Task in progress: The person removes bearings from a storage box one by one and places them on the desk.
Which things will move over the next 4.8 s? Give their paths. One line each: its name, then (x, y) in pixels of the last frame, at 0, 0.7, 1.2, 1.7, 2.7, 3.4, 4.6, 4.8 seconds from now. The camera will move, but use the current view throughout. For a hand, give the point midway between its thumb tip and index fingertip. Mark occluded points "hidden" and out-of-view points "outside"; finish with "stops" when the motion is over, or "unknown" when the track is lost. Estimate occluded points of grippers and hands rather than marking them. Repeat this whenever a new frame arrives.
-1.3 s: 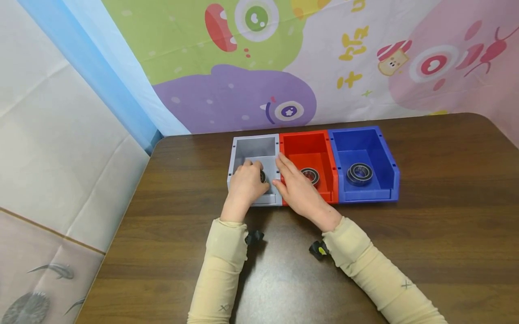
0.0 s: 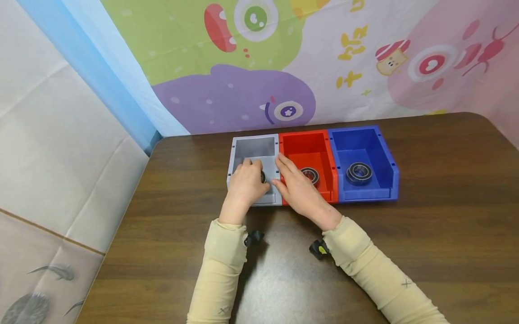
black and silver ball bearing: (259, 176) (260, 178) (260, 179) (261, 183) (260, 188) (258, 192) (258, 201) (257, 204)
left hand: (262, 178) (262, 180) (262, 181) (263, 184) (261, 188) (261, 191) (261, 199) (260, 201)

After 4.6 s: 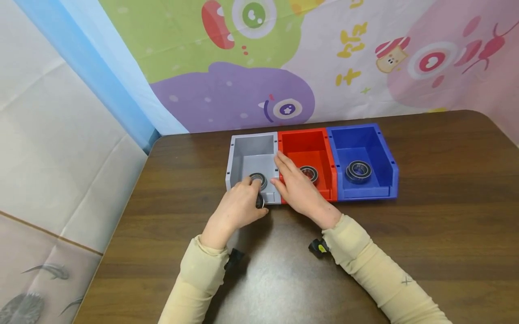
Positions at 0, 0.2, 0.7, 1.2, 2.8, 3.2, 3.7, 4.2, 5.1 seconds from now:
black and silver ball bearing: (256, 200) (256, 203) (252, 210) (251, 213) hidden hidden hidden hidden hidden
left hand: (260, 198) (259, 200) (256, 206) (252, 212) (245, 223) stops

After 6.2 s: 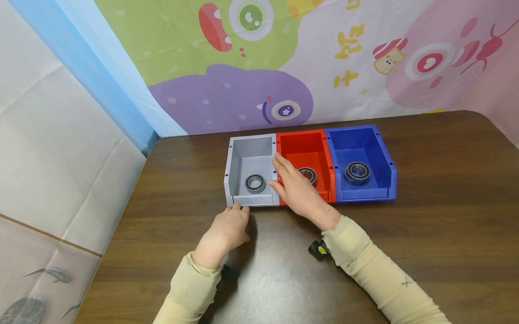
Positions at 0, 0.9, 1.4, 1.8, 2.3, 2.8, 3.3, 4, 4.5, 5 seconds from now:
left hand: (244, 224) (257, 182) (257, 175) (259, 177) (263, 179) (261, 180) stops

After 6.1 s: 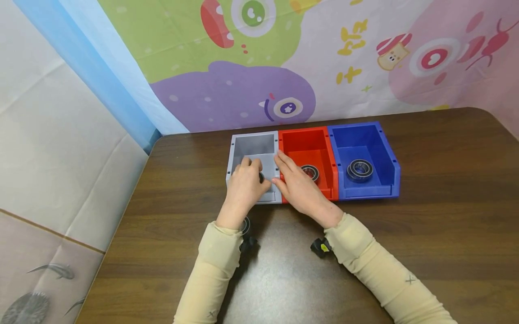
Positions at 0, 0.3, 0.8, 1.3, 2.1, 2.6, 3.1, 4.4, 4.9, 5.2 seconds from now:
black and silver ball bearing: (257, 177) (258, 177) (259, 177) (260, 178) (261, 180) (262, 182) (263, 186) (266, 196) hidden hidden
left hand: (259, 175) (259, 173) (260, 174) (261, 176) (263, 178) (264, 181) (265, 185) (265, 195) (270, 205) (272, 207)

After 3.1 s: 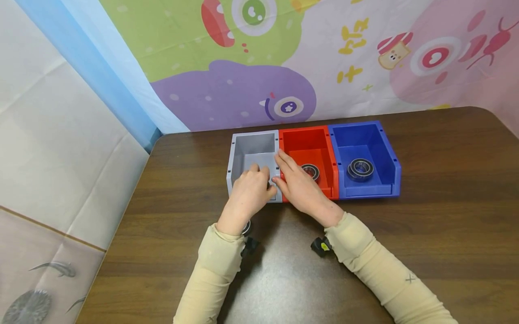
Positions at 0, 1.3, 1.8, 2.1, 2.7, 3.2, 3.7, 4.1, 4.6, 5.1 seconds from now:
left hand: (265, 184) (266, 194) (271, 204) (273, 207) (274, 214) (273, 220) stops

